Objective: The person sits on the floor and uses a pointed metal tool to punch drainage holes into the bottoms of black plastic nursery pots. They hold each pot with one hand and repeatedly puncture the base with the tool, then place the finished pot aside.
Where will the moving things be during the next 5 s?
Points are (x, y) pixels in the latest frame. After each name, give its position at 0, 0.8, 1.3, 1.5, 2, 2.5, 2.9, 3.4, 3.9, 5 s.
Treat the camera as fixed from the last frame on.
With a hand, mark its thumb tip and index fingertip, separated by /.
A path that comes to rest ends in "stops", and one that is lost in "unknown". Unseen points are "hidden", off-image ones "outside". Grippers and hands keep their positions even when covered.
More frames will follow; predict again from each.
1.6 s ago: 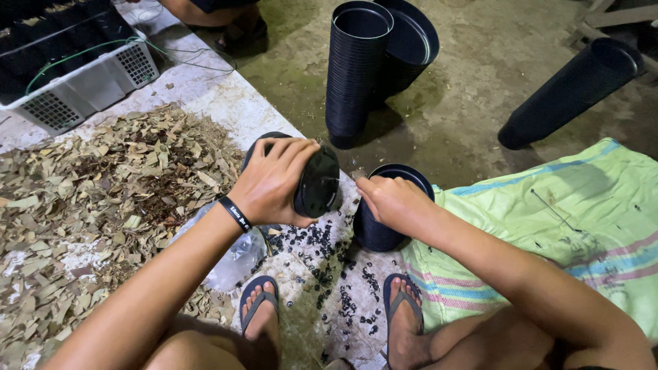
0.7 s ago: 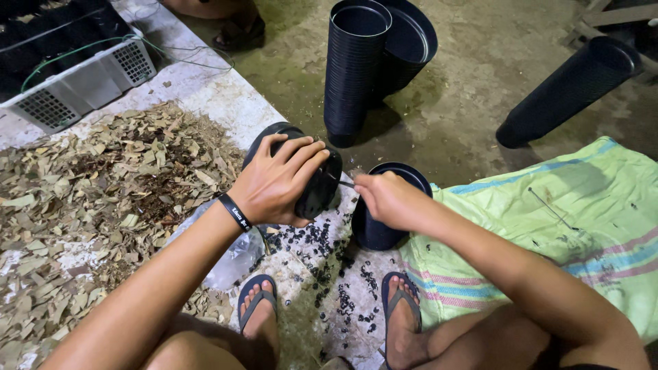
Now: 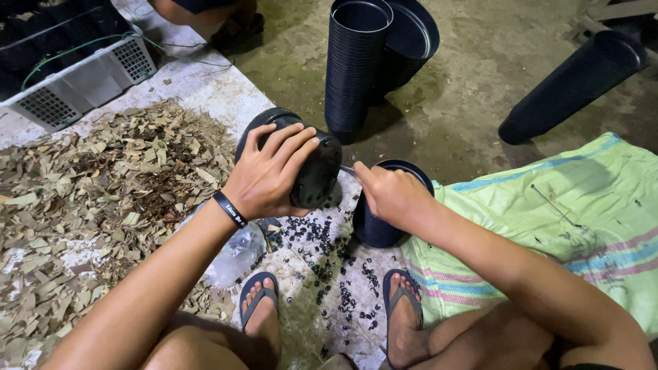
small black plastic nursery pot: (298, 160) (299, 162) (300, 160) (302, 159) (304, 156) (301, 159) (311, 182) (311, 187) (309, 183) (286, 149)
pointed metal knife: (351, 170) (350, 179) (349, 173) (350, 172) (358, 173) (367, 172) (340, 194) (332, 199) (329, 197) (325, 188)
left hand: (307, 215)/(315, 137) (313, 211)/(315, 144) (318, 207)/(316, 139) (315, 205)/(318, 141) (322, 202)/(318, 141) (314, 197)/(278, 118) (321, 216)/(303, 138) (321, 223)/(306, 145) (322, 219)/(307, 141) (313, 195)/(302, 129)
right hand: (361, 185)/(356, 169) (351, 179)/(348, 185) (354, 184)/(361, 180) (353, 178)/(360, 181) (362, 165)/(358, 184) (368, 176)/(367, 175) (352, 200)/(350, 184) (343, 210)/(337, 187) (338, 205)/(340, 181) (334, 197)/(335, 194)

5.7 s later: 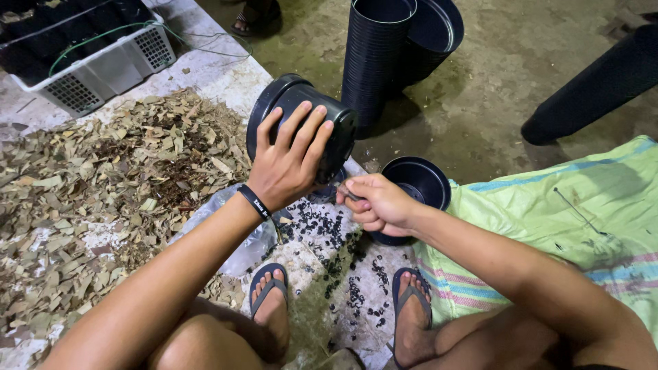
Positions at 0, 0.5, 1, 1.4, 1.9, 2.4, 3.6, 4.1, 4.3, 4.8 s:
small black plastic nursery pot: (302, 126) (300, 129) (297, 129) (298, 132) (305, 130) (311, 146) (308, 156) (319, 165) (320, 165) (311, 158)
pointed metal knife: (347, 191) (343, 183) (339, 182) (339, 183) (346, 183) (347, 185) (352, 185) (345, 186) (339, 185) (337, 181)
left hand: (318, 152)/(328, 121) (325, 173)/(326, 117) (323, 175)/(326, 120) (327, 169)/(323, 121) (329, 169)/(328, 123) (324, 191)/(307, 115) (322, 190)/(290, 118) (331, 199)/(308, 126) (334, 199)/(307, 127) (327, 195)/(307, 123)
right hand: (348, 183)/(344, 201) (340, 199)/(340, 194) (343, 191)/(352, 187) (342, 189)/(355, 191) (352, 176)/(351, 199) (359, 191)/(362, 199) (359, 195)/(360, 186) (361, 195)/(356, 177) (359, 201)/(347, 173) (366, 197)/(349, 168)

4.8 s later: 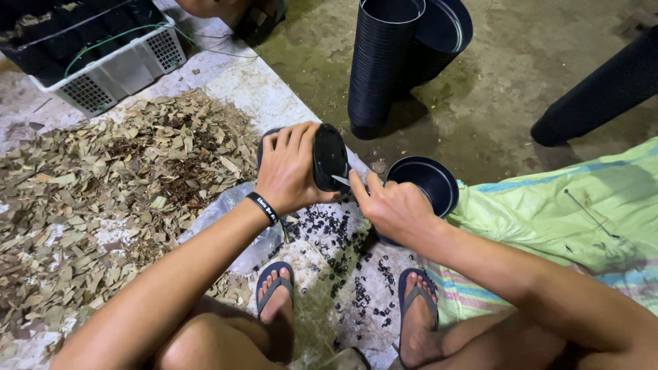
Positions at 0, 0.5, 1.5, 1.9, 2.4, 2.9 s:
small black plastic nursery pot: (319, 158) (323, 160) (351, 156) (350, 156) (342, 157) (356, 163)
pointed metal knife: (344, 181) (370, 166) (414, 139) (398, 154) (401, 141) (438, 138)
left hand: (334, 195)/(315, 123) (336, 192)/(305, 119) (345, 205)/(328, 115) (351, 200)/(325, 122) (338, 191)/(318, 135) (368, 170)/(357, 136)
right hand: (373, 197)/(356, 169) (382, 175)/(385, 178) (397, 156)/(402, 154) (378, 161)/(385, 154) (389, 159)/(389, 147) (422, 151)/(423, 148)

